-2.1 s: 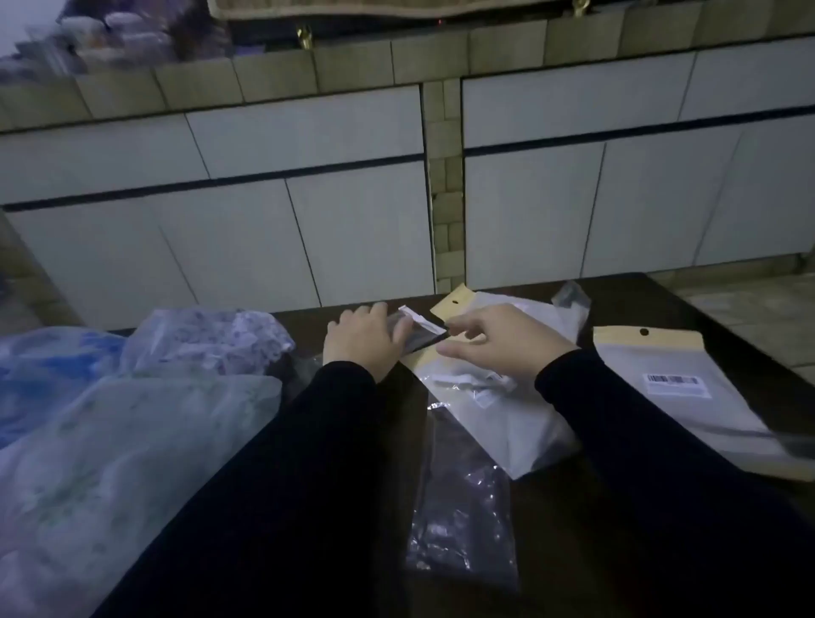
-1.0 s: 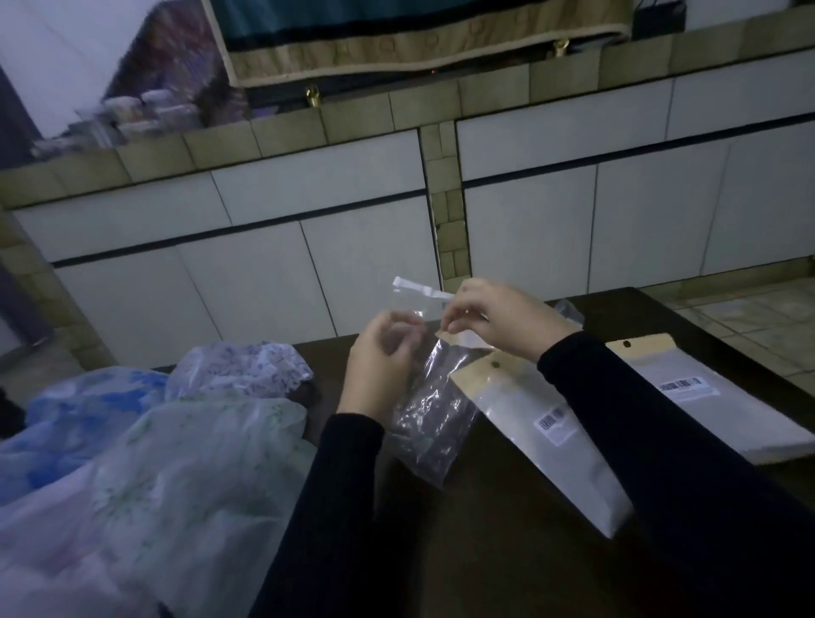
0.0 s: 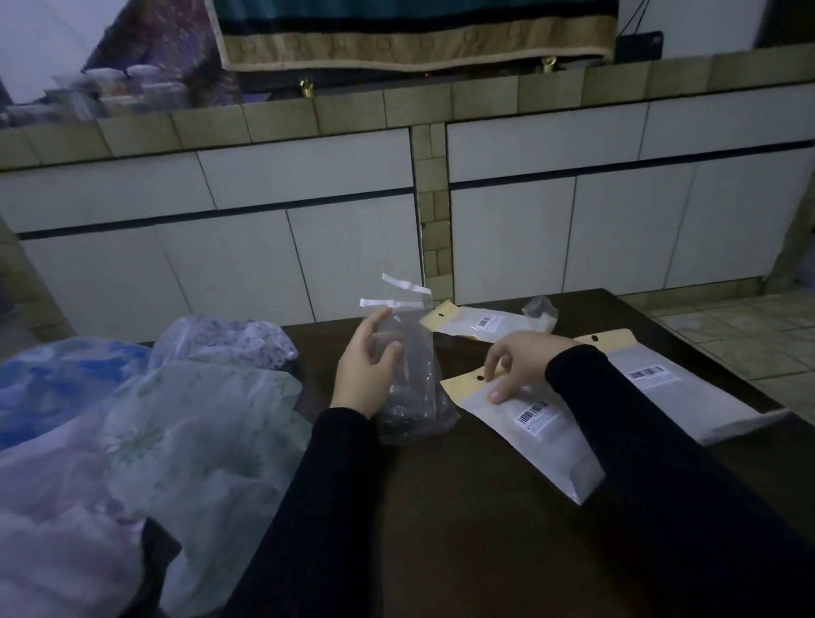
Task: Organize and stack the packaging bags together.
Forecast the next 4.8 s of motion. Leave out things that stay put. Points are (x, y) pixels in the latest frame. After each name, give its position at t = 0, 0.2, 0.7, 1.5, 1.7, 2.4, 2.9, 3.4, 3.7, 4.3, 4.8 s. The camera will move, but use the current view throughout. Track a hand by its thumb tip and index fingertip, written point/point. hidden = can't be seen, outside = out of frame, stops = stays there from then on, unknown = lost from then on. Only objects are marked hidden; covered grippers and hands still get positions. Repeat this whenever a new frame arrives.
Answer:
clear plastic sleeve with white strip: (402, 372) (402, 373) (414, 366) (399, 410) (394, 411) hidden hidden hidden hidden hidden hidden
white pouch with yellow header: (540, 427) (537, 421) (478, 369) (419, 358) (417, 356) (418, 385) (454, 397) (475, 401) (470, 403) hidden hidden
small white pouch with yellow header: (490, 324) (490, 324) (485, 325) (479, 327) (470, 315) (425, 317) (439, 331) (457, 338) (451, 342) hidden hidden
white pouch with yellow header: (665, 389) (665, 389) (665, 389) (665, 389) (665, 389) (665, 389) (665, 389) (631, 381) (583, 357) (446, 327) (442, 341)
left hand: (396, 345)/(386, 305) (392, 347)/(384, 310) (408, 326)/(398, 298) (392, 355)/(376, 318) (390, 354)/(374, 316) (408, 348)/(399, 311) (427, 354)/(411, 304) (445, 365)/(432, 315) (441, 367)/(427, 316) (431, 332)/(414, 302) (414, 336)/(383, 297)
right hand: (488, 397)/(484, 375) (486, 389)/(483, 379) (462, 298)/(465, 294) (476, 345)/(483, 339) (476, 322)/(482, 323) (448, 314)/(423, 294) (481, 325)/(482, 310) (602, 390)/(610, 356) (573, 349)/(572, 346) (442, 333)/(436, 341) (459, 335)/(460, 336)

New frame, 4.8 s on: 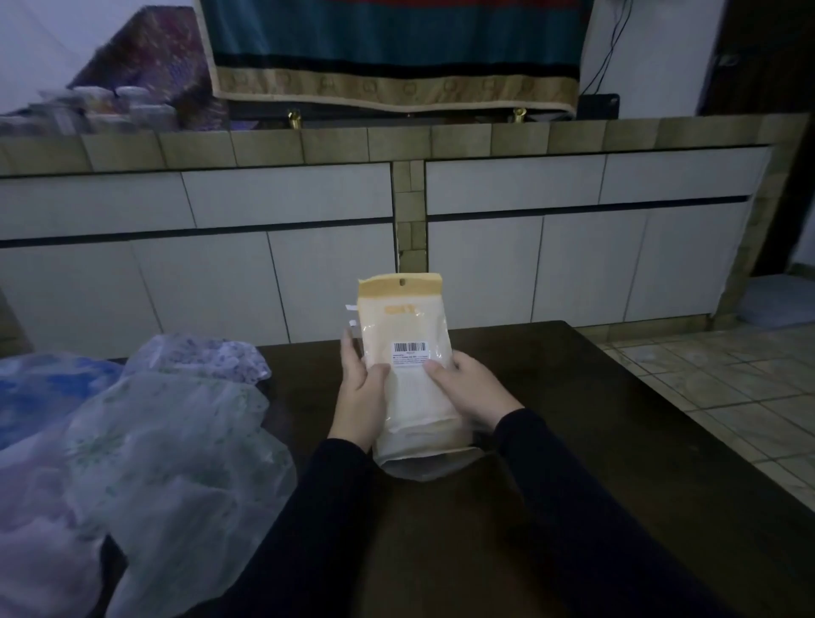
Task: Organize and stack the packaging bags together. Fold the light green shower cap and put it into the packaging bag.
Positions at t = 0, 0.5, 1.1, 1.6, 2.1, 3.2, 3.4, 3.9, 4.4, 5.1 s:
white pouch with yellow header: (409, 364) (487, 383) (500, 382) (552, 374) stops
light green shower cap: (176, 471) (176, 471) (176, 471) (176, 471) (176, 471) (257, 451) (292, 413) (368, 379) (346, 379) (369, 407)
left hand: (384, 359)/(356, 322) (427, 401)/(406, 372) (428, 412)/(407, 390) (430, 413)/(407, 390) (379, 398)/(381, 378) (137, 430)/(169, 385) (221, 339)/(194, 320) (325, 369)/(317, 347) (311, 362)/(323, 364) (310, 364)/(313, 361)
right hand: (425, 359)/(428, 360) (505, 377)/(510, 383) (448, 427)/(466, 408) (522, 412)/(527, 396) (389, 380)/(393, 359) (275, 386)/(272, 372) (330, 348)/(299, 342) (405, 340)/(393, 338) (373, 365)/(381, 341) (410, 340)/(417, 334)

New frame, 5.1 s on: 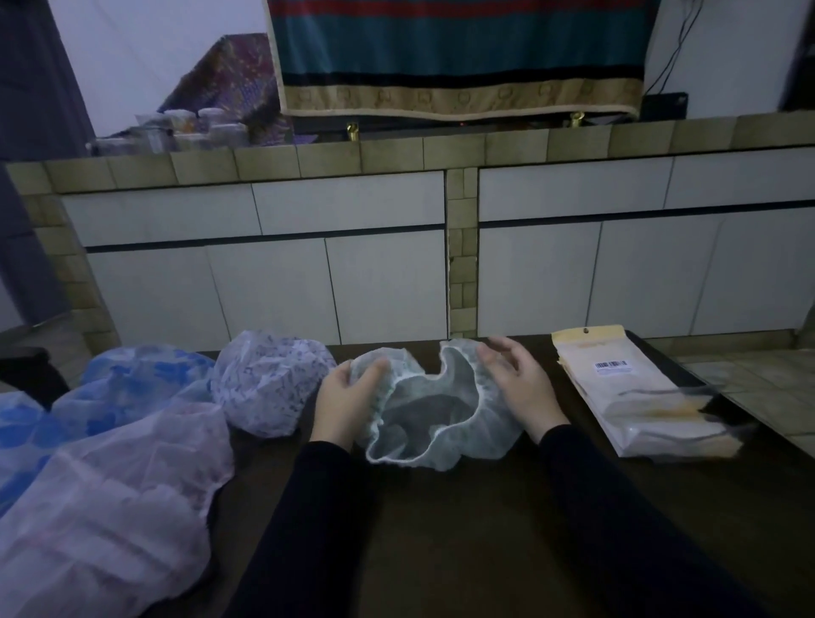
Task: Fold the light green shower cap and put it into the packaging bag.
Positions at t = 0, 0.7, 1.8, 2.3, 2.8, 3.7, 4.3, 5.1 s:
light green shower cap: (433, 408) (439, 417) (453, 432) (441, 411) (427, 397) (423, 404) (465, 475) (457, 470)
left hand: (384, 363)/(384, 360) (374, 356)/(374, 357) (408, 362)/(395, 354) (417, 379)/(405, 363) (411, 444)/(401, 388) (408, 385)/(381, 344) (436, 400)/(431, 374) (428, 415)/(417, 417)
right hand: (479, 344)/(483, 339) (503, 370)/(496, 369) (485, 389)/(469, 382) (470, 411)/(506, 410) (506, 411)/(507, 400) (471, 377)/(469, 356) (453, 401)/(447, 371) (432, 423)/(431, 376)

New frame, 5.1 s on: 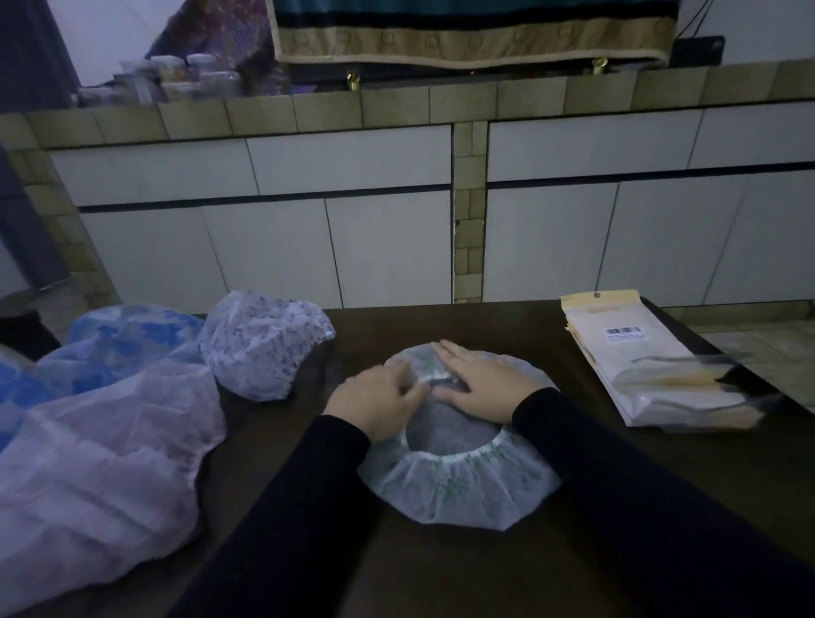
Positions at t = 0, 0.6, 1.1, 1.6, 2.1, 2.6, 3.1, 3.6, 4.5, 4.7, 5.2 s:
light green shower cap: (456, 436) (445, 429) (448, 415) (456, 419) (432, 413) (416, 401) (423, 391) (431, 381) (433, 377) (424, 364) (429, 368)
left hand: (427, 380)/(415, 382) (390, 367)/(392, 373) (419, 392)/(385, 356) (436, 409)/(390, 360) (445, 450)/(402, 371) (425, 442)/(385, 365) (430, 454)/(400, 377) (417, 470)/(411, 420) (382, 368)/(371, 371) (365, 372)/(369, 365) (374, 363)/(379, 338)
right hand: (431, 388)/(431, 340) (458, 371)/(489, 336) (430, 395)/(457, 363) (436, 389)/(448, 355) (448, 401)/(468, 364) (452, 471)/(463, 388) (449, 453)/(466, 377) (486, 443)/(473, 403) (487, 357)/(500, 363) (494, 333)/(492, 343) (471, 323)/(480, 311)

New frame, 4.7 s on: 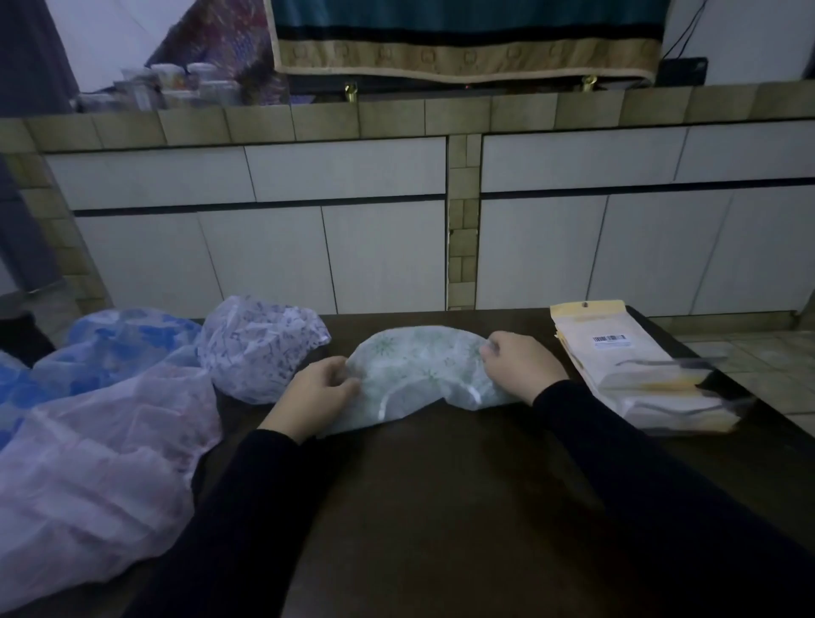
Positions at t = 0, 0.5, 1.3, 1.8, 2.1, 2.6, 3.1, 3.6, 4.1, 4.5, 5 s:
light green shower cap: (418, 370) (423, 373) (417, 387) (414, 391) (409, 397) (412, 387) (416, 385) (418, 376) stops
left hand: (360, 376)/(364, 370) (369, 368)/(374, 344) (401, 396)/(390, 365) (414, 399)/(399, 361) (423, 439)/(402, 380) (416, 414)/(412, 381) (432, 450)/(426, 435) (438, 456)/(432, 425) (438, 446)/(436, 427) (431, 424)/(420, 436) (426, 429)/(424, 423)
right hand: (486, 339)/(483, 350) (464, 330)/(473, 318) (429, 381)/(420, 358) (435, 377)/(433, 344) (435, 390)/(438, 349) (410, 413)/(413, 403) (454, 435)/(445, 431) (455, 432)/(456, 435) (454, 433)/(465, 436) (451, 409)/(466, 426) (442, 415)/(450, 411)

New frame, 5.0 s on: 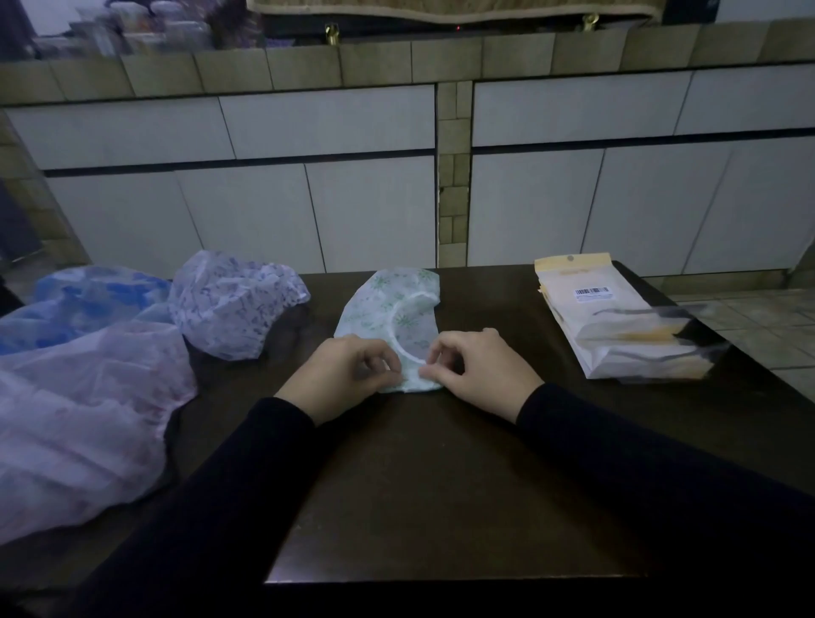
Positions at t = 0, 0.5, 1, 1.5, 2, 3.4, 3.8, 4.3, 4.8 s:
left hand: (401, 381)/(399, 375) (395, 394)/(399, 376) (393, 358)/(379, 372) (387, 369)/(388, 367) (384, 376)/(386, 362) (386, 382)/(387, 365) (383, 380)/(382, 366) (379, 361)/(376, 366) (387, 357)/(376, 361)
right hand: (417, 367)/(426, 364) (416, 377)/(420, 367) (420, 344)/(427, 353) (415, 350)/(416, 349) (416, 359)/(414, 348) (411, 365)/(416, 363) (414, 371)/(413, 353) (420, 354)/(424, 361) (429, 352)/(427, 355)

